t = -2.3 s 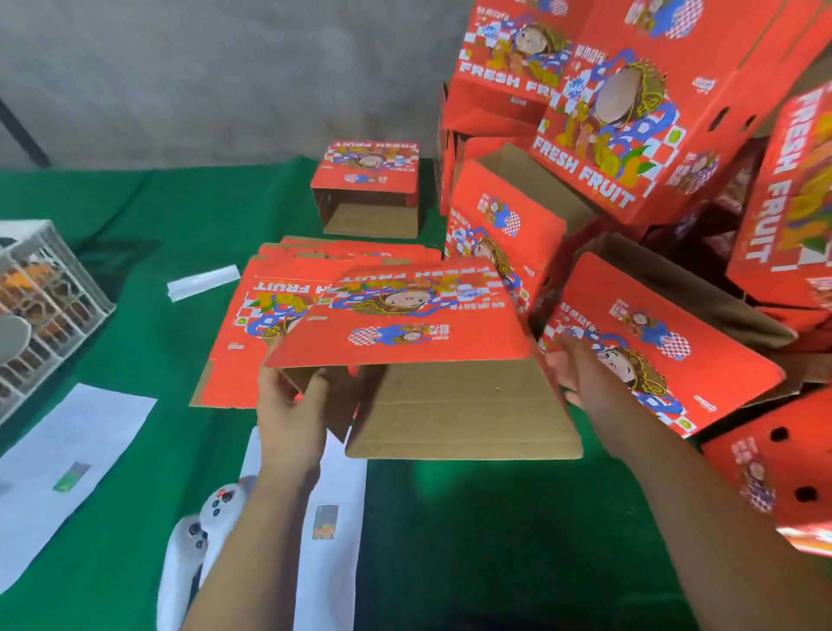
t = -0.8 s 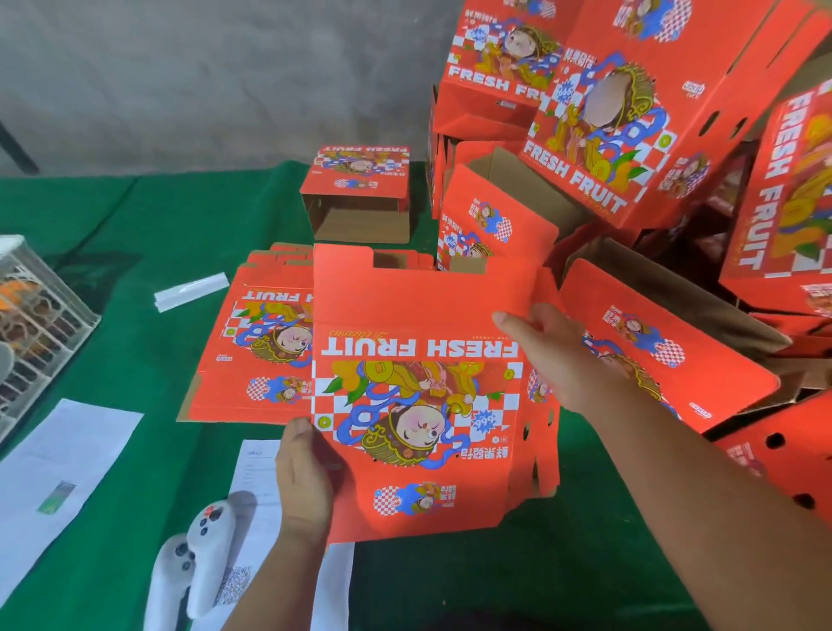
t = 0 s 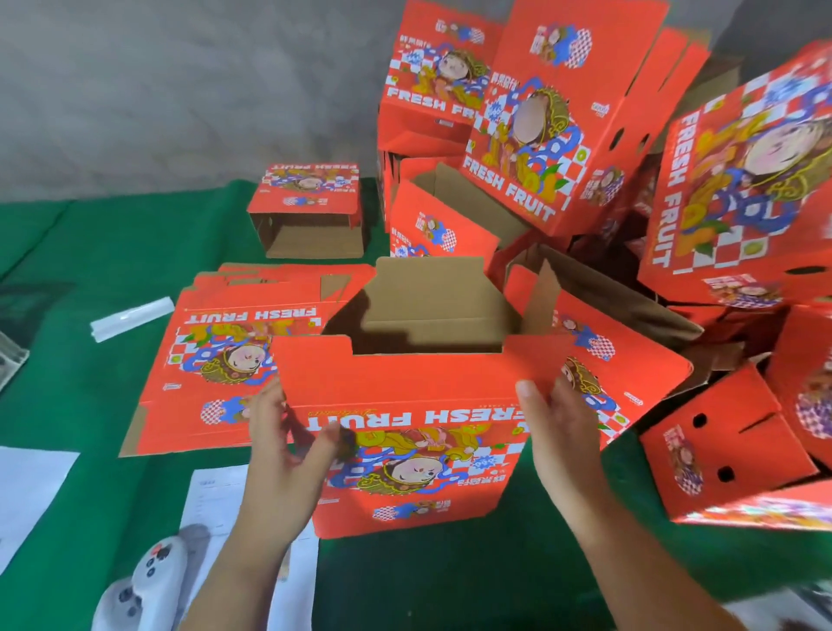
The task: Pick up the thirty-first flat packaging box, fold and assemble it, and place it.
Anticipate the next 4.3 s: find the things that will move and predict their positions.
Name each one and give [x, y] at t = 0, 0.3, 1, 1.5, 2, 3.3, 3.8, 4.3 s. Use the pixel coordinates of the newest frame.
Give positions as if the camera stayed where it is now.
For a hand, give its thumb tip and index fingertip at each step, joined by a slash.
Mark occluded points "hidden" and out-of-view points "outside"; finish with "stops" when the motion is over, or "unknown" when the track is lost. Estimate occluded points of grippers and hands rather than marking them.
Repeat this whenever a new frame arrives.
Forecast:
red Fresh Fruit cardboard box: [422, 403] [440, 403] [453, 413] [447, 415] [450, 416] [445, 423] [453, 425] [450, 429]
left hand: [338, 425]/[321, 391] [347, 425]/[335, 425] [369, 407]/[363, 388] [365, 420]/[352, 356] [347, 372]/[358, 374] [420, 367]/[399, 316] [433, 379]/[391, 334] [391, 323]/[374, 344]
right hand: [520, 384]/[511, 388] [550, 376]/[541, 391] [559, 362]/[558, 368] [549, 360]/[542, 353] [555, 372]/[563, 404] [550, 399]/[524, 352] [478, 370]/[503, 321] [508, 318]/[522, 315]

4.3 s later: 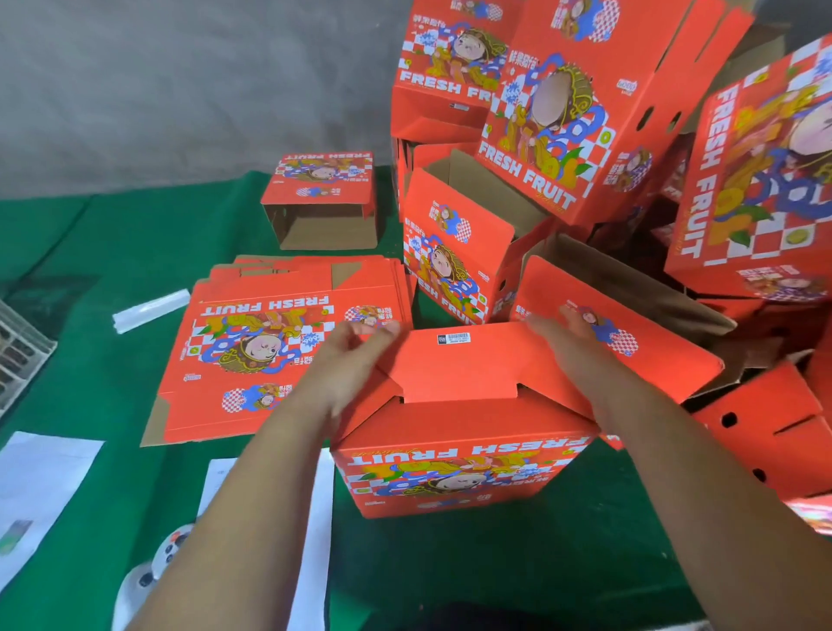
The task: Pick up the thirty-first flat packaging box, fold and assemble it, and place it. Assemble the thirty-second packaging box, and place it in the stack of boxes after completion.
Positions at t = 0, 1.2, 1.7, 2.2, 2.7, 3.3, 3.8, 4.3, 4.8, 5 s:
red Fresh Fruit cardboard box: [462, 427] [461, 344] [449, 304] [520, 117] [509, 113] [494, 124] stops
red Fresh Fruit cardboard box: [279, 345] [279, 345] [279, 345] [279, 345] [279, 345] [279, 345] [279, 345] [305, 359] [376, 411] [393, 410]
left hand: [400, 318]/[384, 339] [386, 388]/[368, 369] [391, 366]/[354, 338] [491, 212]/[440, 147] [492, 170]/[485, 143] [429, 220]/[420, 209] [409, 251]/[412, 237] [359, 436]/[350, 385] [282, 470]/[245, 465] [276, 466]/[273, 469]
right hand: [523, 312]/[538, 308] [552, 386]/[532, 355] [511, 355]/[527, 312] [526, 215]/[599, 184] [491, 212]/[553, 174] [441, 250]/[456, 219] [425, 264]/[420, 246] [403, 380]/[438, 364] [488, 432]/[480, 430] [510, 431]/[501, 417]

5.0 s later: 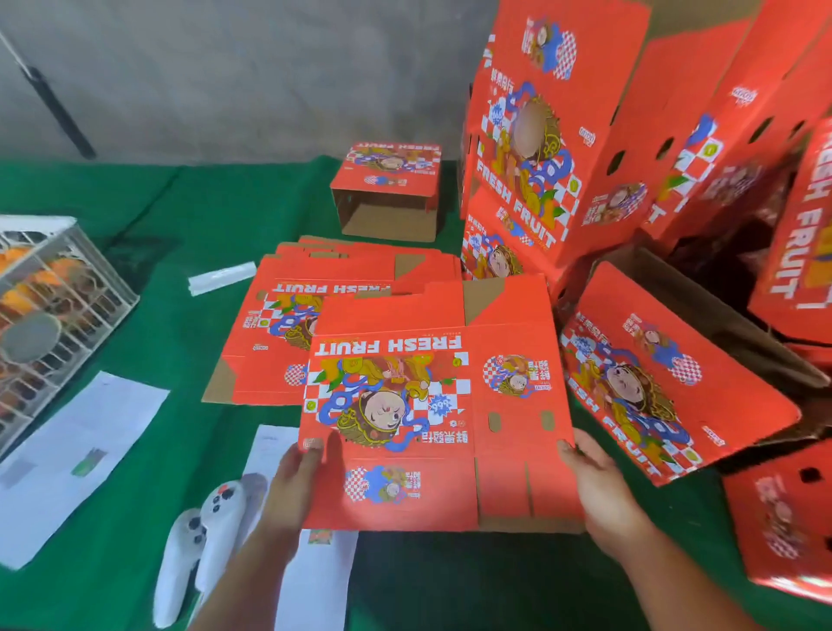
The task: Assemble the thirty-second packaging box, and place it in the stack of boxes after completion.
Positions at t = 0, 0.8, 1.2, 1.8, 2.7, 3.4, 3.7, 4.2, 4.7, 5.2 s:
red Fresh Fruit cardboard box: [435, 406] [487, 392] [486, 390] [484, 404] [493, 413] [495, 435] [501, 446] [496, 450] [546, 428] [540, 324]
left hand: [321, 441]/[316, 444] [430, 481]/[391, 435] [388, 421]/[366, 383] [392, 432]/[375, 377] [385, 389]/[387, 327] [443, 337]/[438, 337] [476, 399]/[426, 338] [408, 363]/[410, 366] [438, 384]/[430, 339] [458, 396]/[448, 359]
right hand: [556, 446]/[547, 431] [570, 389]/[565, 365] [558, 448]/[563, 414] [569, 435]/[591, 388] [613, 435]/[679, 343] [615, 371]/[588, 369] [546, 433]/[594, 360] [601, 376]/[598, 374] [694, 448]/[642, 433] [656, 415]/[703, 326]

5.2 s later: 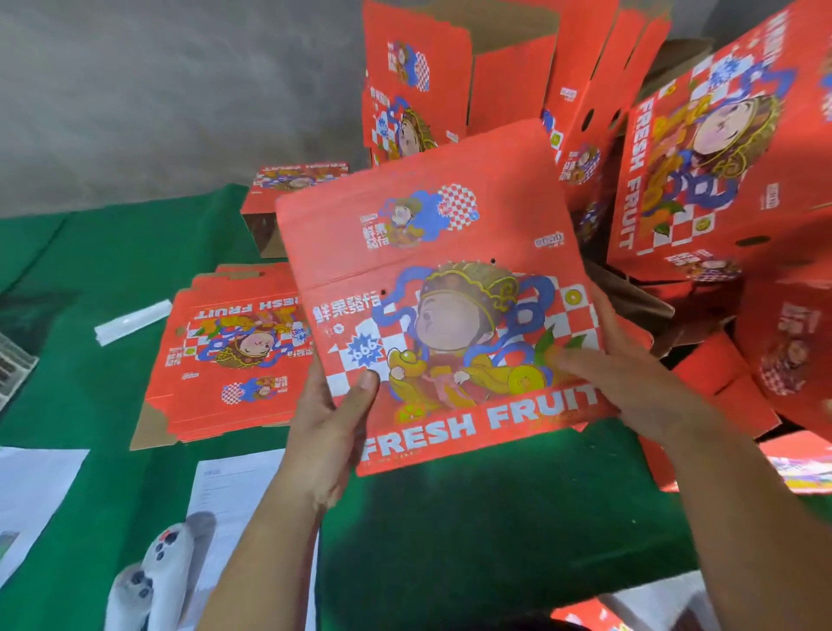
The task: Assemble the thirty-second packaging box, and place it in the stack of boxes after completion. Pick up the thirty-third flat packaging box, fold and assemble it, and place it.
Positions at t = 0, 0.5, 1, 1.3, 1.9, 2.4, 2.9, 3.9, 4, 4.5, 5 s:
red Fresh Fruit cardboard box: [449, 306] [435, 331] [442, 314] [556, 200] [609, 182] [606, 170] [606, 162] stops
red Fresh Fruit cardboard box: [247, 345] [247, 345] [247, 345] [247, 345] [247, 345] [247, 345] [247, 345] [247, 345] [286, 331] [332, 372] [361, 382]
left hand: [375, 376]/[364, 348] [356, 381]/[331, 337] [370, 345]/[297, 291] [433, 275]/[358, 197] [566, 263]/[560, 206] [563, 285]/[569, 256] [507, 287]/[514, 260] [353, 401]/[336, 369] [360, 404]/[348, 377] [307, 437]/[279, 425] [272, 429]/[262, 454]
right hand: [539, 358]/[558, 279] [483, 415]/[500, 359] [489, 379]/[505, 335] [630, 256]/[653, 222] [614, 262]/[712, 208] [646, 251]/[724, 245] [527, 304]/[552, 271] [376, 376]/[407, 349] [392, 372]/[420, 355] [452, 397]/[444, 397] [480, 368]/[475, 372]

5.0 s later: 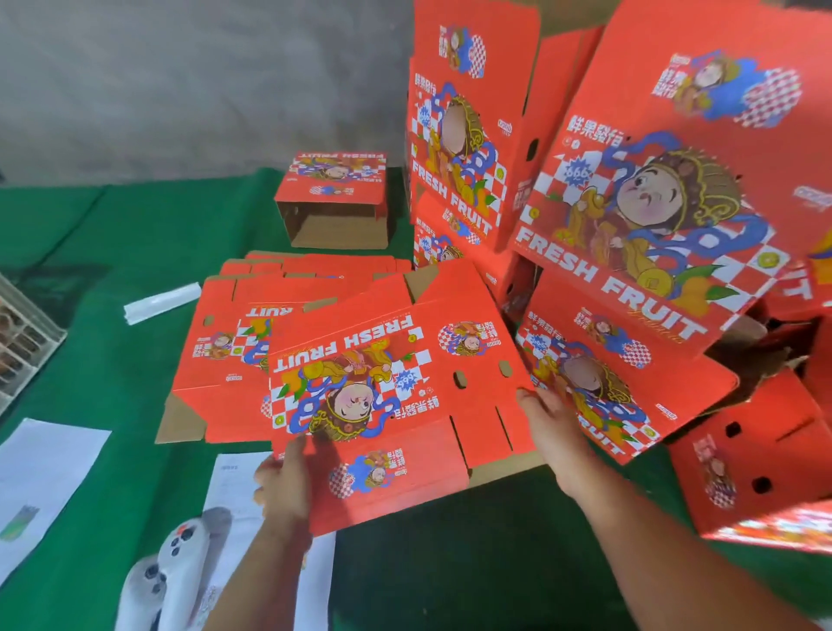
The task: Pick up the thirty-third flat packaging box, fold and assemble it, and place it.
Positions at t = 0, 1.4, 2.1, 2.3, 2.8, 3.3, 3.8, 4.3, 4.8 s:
left hand: [298, 435]/[283, 455] [374, 460]/[351, 413] [421, 465]/[390, 400] [422, 466]/[376, 374] [373, 413]/[376, 387] [399, 423]/[411, 416] [395, 380]/[391, 369] [372, 389]/[374, 346] [393, 389]/[407, 340]
right hand: [521, 390]/[515, 394] [539, 447]/[548, 409] [561, 410]/[607, 371] [551, 421]/[608, 365] [571, 428]/[598, 437] [622, 445]/[622, 444] [635, 397]/[636, 436] [602, 402]/[647, 327] [612, 418]/[600, 355]

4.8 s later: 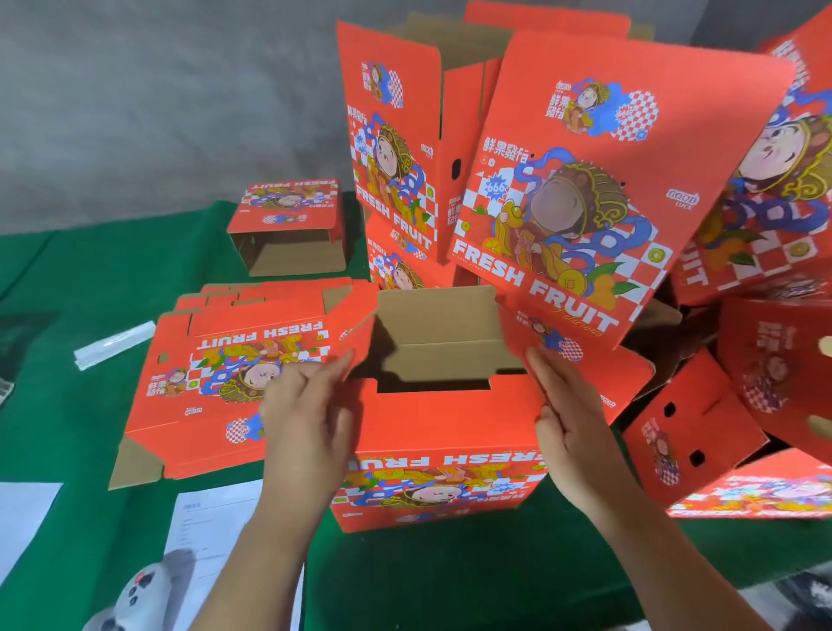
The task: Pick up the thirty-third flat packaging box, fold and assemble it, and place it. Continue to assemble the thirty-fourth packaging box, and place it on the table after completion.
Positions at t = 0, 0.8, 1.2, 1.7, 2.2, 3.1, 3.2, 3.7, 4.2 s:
red Fresh Fruit cardboard box: [439, 423] [437, 429] [435, 428] [449, 449] [397, 400] [264, 296] [270, 269] [288, 163] [313, 189]
red Fresh Fruit cardboard box: [241, 375] [241, 375] [241, 375] [241, 375] [241, 375] [241, 375] [241, 375] [241, 375] [255, 293]
left hand: [336, 403]/[346, 355] [376, 349]/[376, 371] [411, 387]/[356, 324] [307, 355]/[321, 369] [332, 426]/[334, 413] [304, 334]/[201, 330] [298, 319]/[237, 306] [292, 226]/[278, 223] [319, 388]/[295, 366]
right hand: [544, 408]/[526, 351] [491, 335]/[496, 352] [458, 385]/[494, 333] [546, 340]/[537, 346] [478, 417]/[482, 377] [325, 327]/[343, 282] [296, 319]/[327, 268] [320, 197]/[330, 185] [379, 381]/[380, 378]

